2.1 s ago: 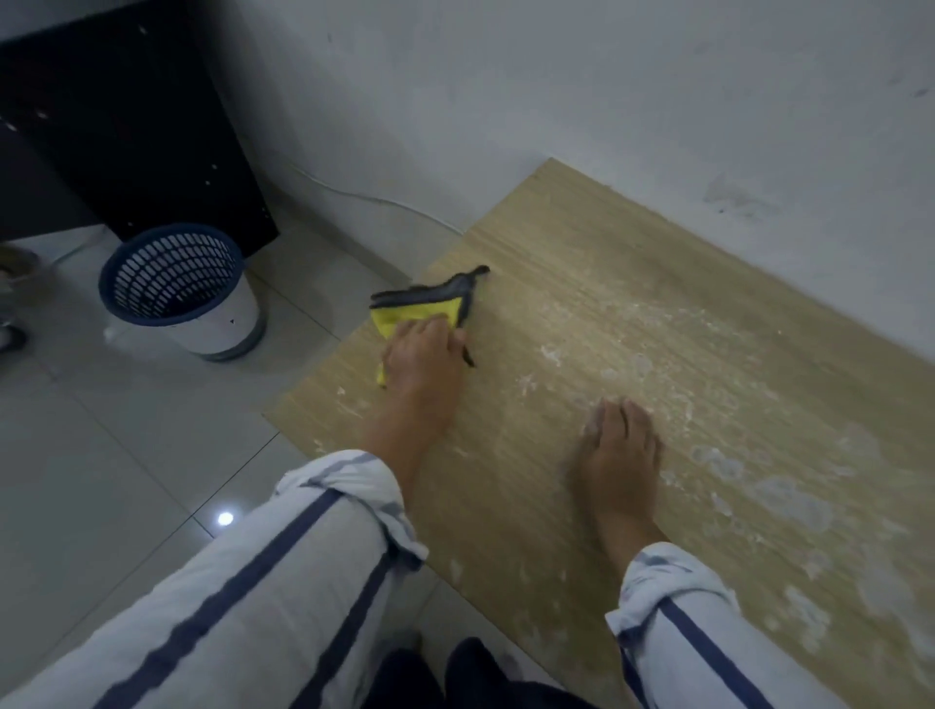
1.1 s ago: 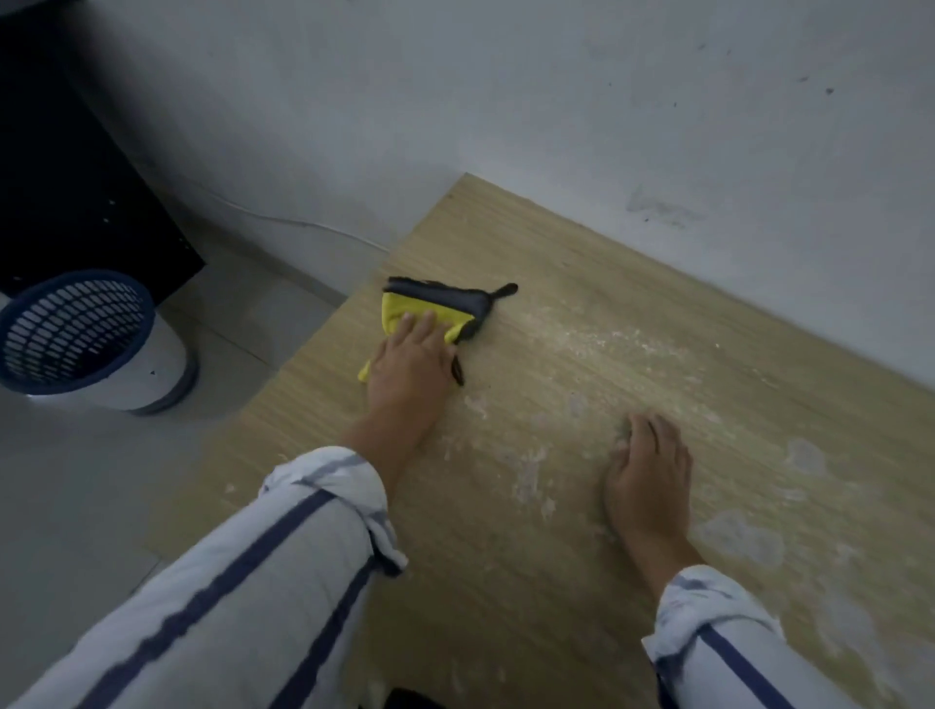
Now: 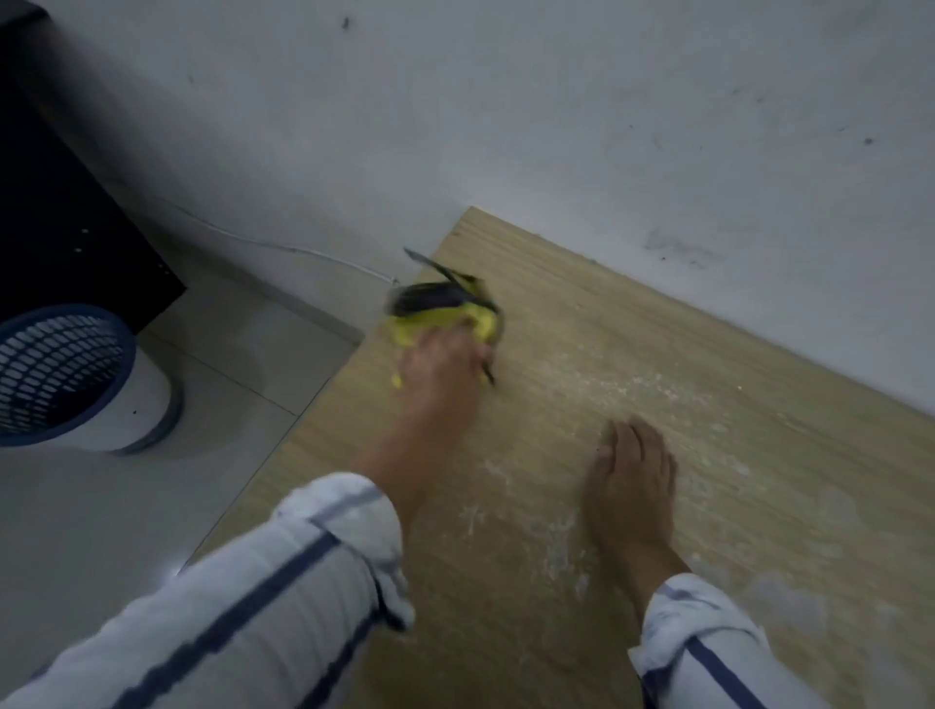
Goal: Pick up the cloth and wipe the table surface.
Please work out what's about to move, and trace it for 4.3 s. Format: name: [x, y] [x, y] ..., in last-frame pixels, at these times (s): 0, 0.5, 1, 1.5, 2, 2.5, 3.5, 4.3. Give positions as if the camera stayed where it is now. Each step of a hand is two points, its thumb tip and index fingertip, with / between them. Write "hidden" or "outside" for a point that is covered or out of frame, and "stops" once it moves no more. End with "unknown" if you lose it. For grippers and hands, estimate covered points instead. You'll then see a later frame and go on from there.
yellow and gray cloth: [441, 314] [501, 309] [531, 278] [483, 255] [538, 367] [610, 516] outside outside
left hand: [476, 345]/[466, 348] [529, 325]/[514, 320] [546, 295]/[536, 293] [499, 284]/[497, 279] [549, 400]/[540, 368] [614, 567]/[601, 516] [517, 583]/[511, 517] [615, 704]/[627, 628]
right hand: [610, 448]/[619, 427] [678, 460]/[684, 436] [702, 441]/[710, 424] [697, 442]/[709, 427] [702, 461]/[711, 433] [793, 633]/[791, 590] outside outside

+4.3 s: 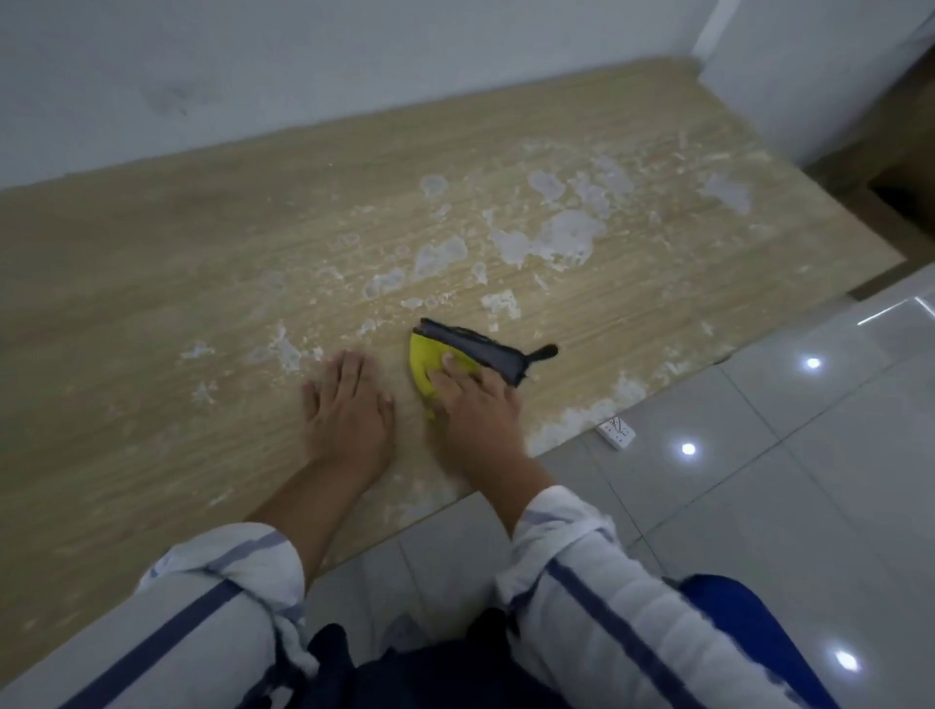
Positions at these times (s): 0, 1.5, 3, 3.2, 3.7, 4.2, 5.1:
yellow and gray cloth: [459, 363] [540, 298] [396, 225] [470, 157] [426, 142] [429, 123] [353, 205]
left hand: [384, 386]/[363, 347] [477, 321]/[455, 290] [340, 233]/[306, 218] [331, 236]/[298, 215] [270, 218]/[237, 199] [271, 198]/[242, 179] [270, 249]/[241, 224]
right hand: [438, 403]/[432, 366] [518, 330]/[510, 303] [392, 256]/[379, 247] [462, 171]/[458, 171] [415, 152]/[416, 149] [427, 131]/[426, 123] [348, 232]/[335, 216]

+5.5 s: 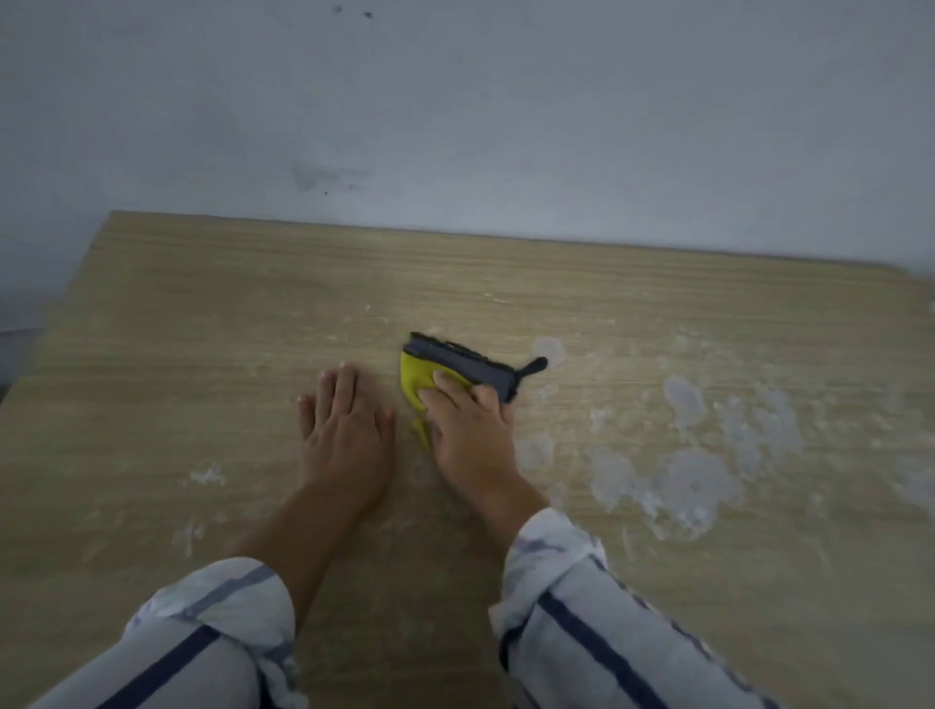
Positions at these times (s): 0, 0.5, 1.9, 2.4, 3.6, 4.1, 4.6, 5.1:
yellow and gray cloth: [450, 377] [624, 394] [744, 275] [780, 281] [891, 462] [858, 541] [831, 623] [865, 669]
left hand: [384, 402]/[356, 363] [580, 404]/[558, 362] [659, 331]/[637, 295] [727, 334]/[711, 298] [747, 419]/[716, 378] [737, 500]/[701, 446] [705, 563]/[685, 498] [730, 578]/[717, 515]
right hand: [424, 419]/[422, 402] [606, 420]/[599, 399] [708, 297]/[710, 279] [780, 294]/[772, 286] [868, 486]/[864, 465] [827, 571]/[823, 543] [796, 667]/[793, 635] outside/[824, 694]

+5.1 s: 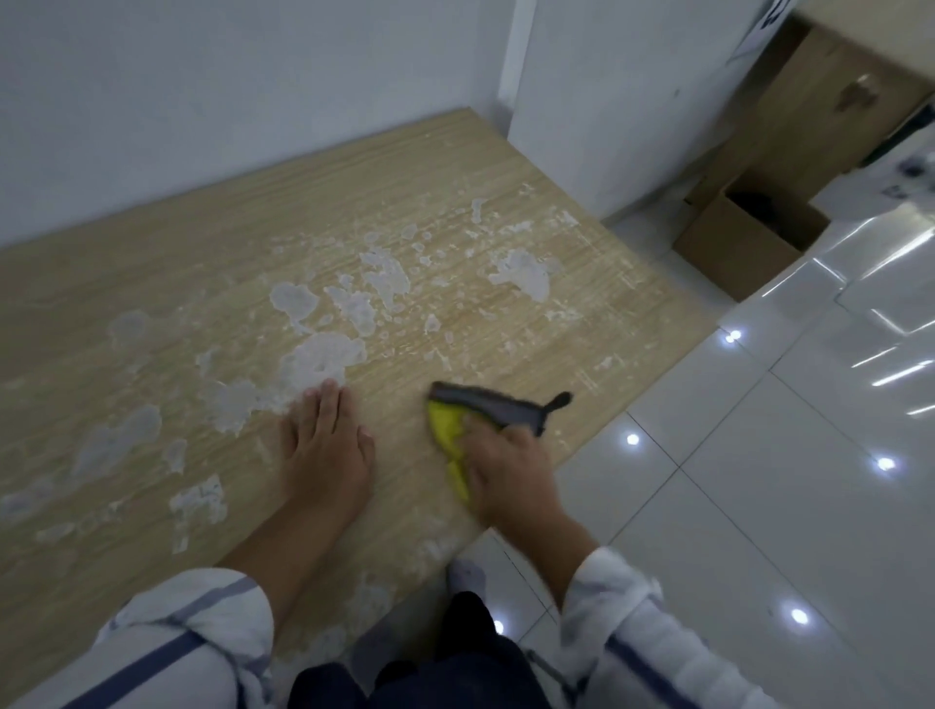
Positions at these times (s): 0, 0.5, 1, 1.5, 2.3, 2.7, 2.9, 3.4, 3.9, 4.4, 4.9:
yellow and gray cloth: [476, 421] [562, 340] [556, 316] [514, 301] [529, 204] [531, 177] [425, 202] [389, 150] [412, 148] [504, 194] [459, 262]
left hand: [363, 421]/[339, 379] [466, 357]/[443, 323] [496, 316]/[466, 295] [489, 317]/[451, 293] [427, 284]/[395, 262] [403, 254]/[370, 231] [392, 233]/[359, 213] [376, 206]/[345, 188] [374, 205]/[344, 187] [400, 242]/[374, 222] [405, 318]/[375, 302]
right hand: [469, 465]/[463, 458] [550, 370]/[542, 359] [562, 352]/[552, 341] [517, 340]/[506, 324] [524, 225]/[522, 216] [526, 198]/[528, 182] [435, 226]/[424, 209] [390, 171]/[382, 152] [415, 167]/[414, 152] [491, 217]/[494, 205] [453, 292]/[450, 259]

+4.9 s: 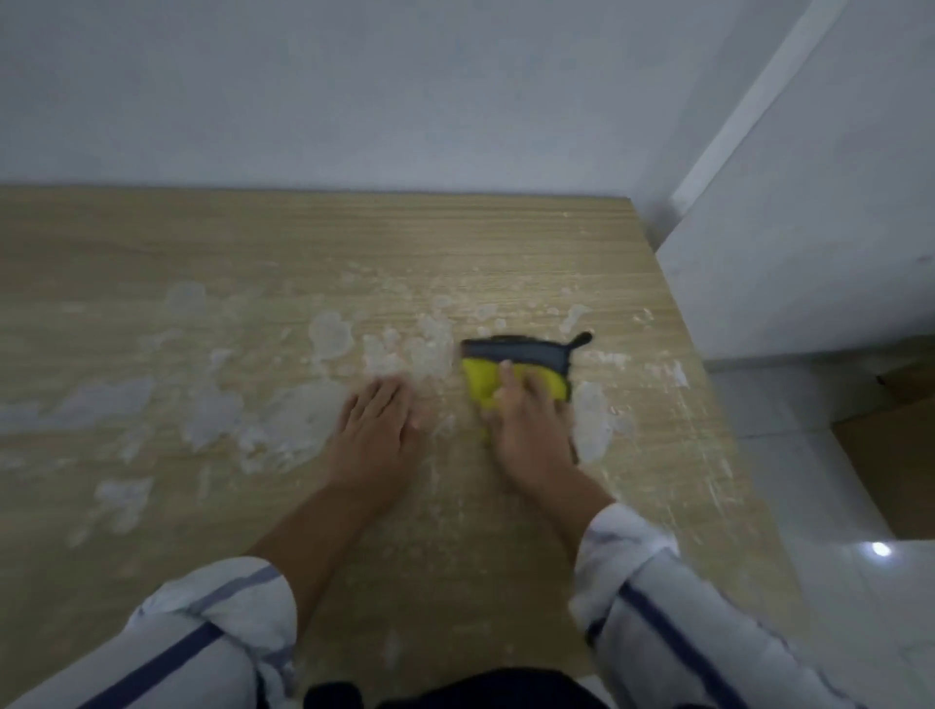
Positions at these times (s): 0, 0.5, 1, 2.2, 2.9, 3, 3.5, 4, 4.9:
yellow and gray cloth: [514, 371] [468, 430] [314, 565] [248, 549] outside outside outside outside outside
left hand: [415, 411]/[403, 374] [540, 463]/[500, 411] [375, 559]/[332, 530] [327, 587]/[292, 531] outside outside outside outside outside
right hand: [488, 403]/[509, 362] [544, 459]/[533, 417] [467, 496]/[460, 447] [321, 479]/[316, 432] [262, 479]/[263, 439] [258, 480]/[264, 440] [251, 479]/[264, 440] outside outside

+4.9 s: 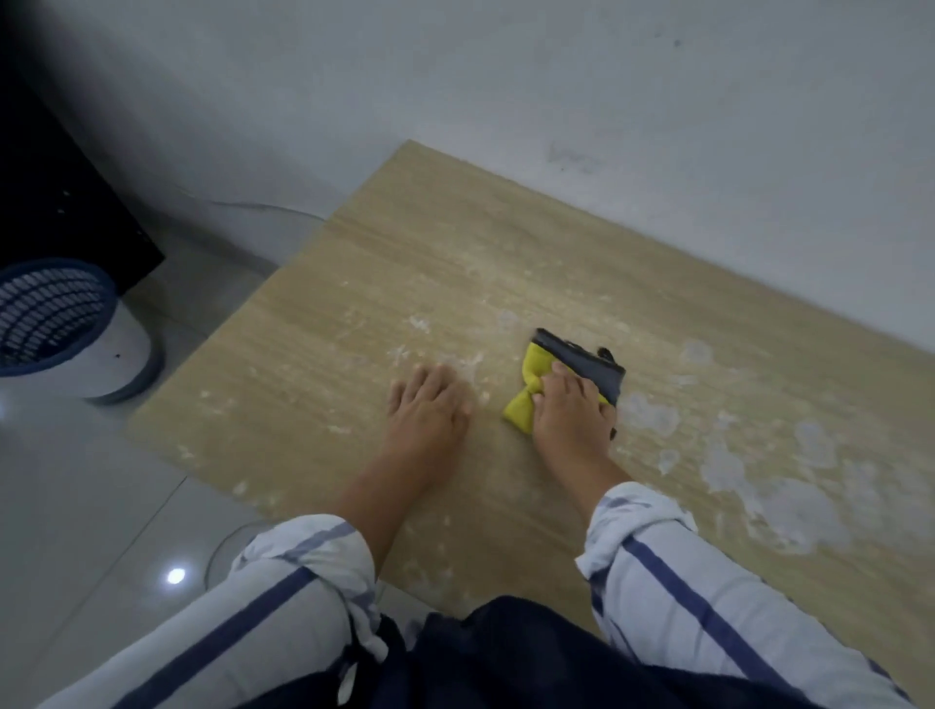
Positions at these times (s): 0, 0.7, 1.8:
yellow and gray cloth: [560, 380] [739, 392] [556, 138]
left hand: [467, 400]/[464, 374] [758, 342]/[743, 360] [519, 121]/[540, 73]
right hand: [538, 389]/[546, 372] [772, 380]/[756, 363] [607, 107]/[605, 95]

